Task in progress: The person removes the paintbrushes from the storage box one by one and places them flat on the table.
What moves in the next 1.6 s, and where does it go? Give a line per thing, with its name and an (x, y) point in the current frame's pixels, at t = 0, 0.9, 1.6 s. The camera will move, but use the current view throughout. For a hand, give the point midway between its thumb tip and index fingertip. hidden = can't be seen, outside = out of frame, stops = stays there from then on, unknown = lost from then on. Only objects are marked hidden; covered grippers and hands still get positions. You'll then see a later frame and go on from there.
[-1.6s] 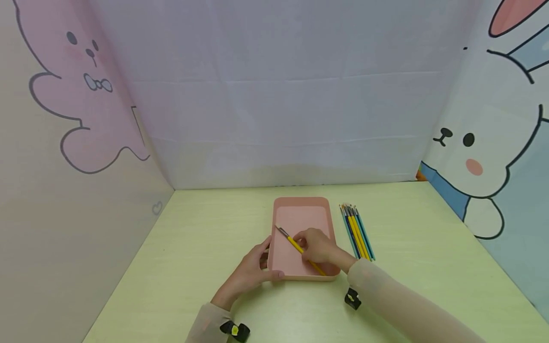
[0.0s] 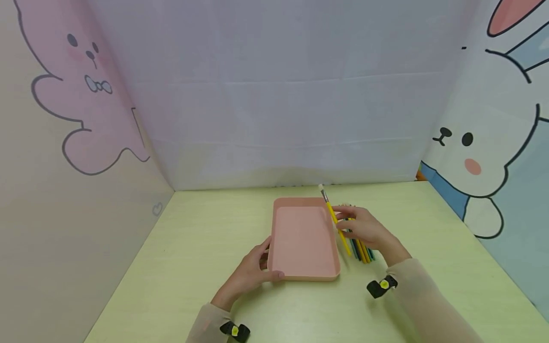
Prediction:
yellow paintbrush: (335, 221) (367, 220) (375, 226)
right hand: (331, 216) (365, 215) (373, 220)

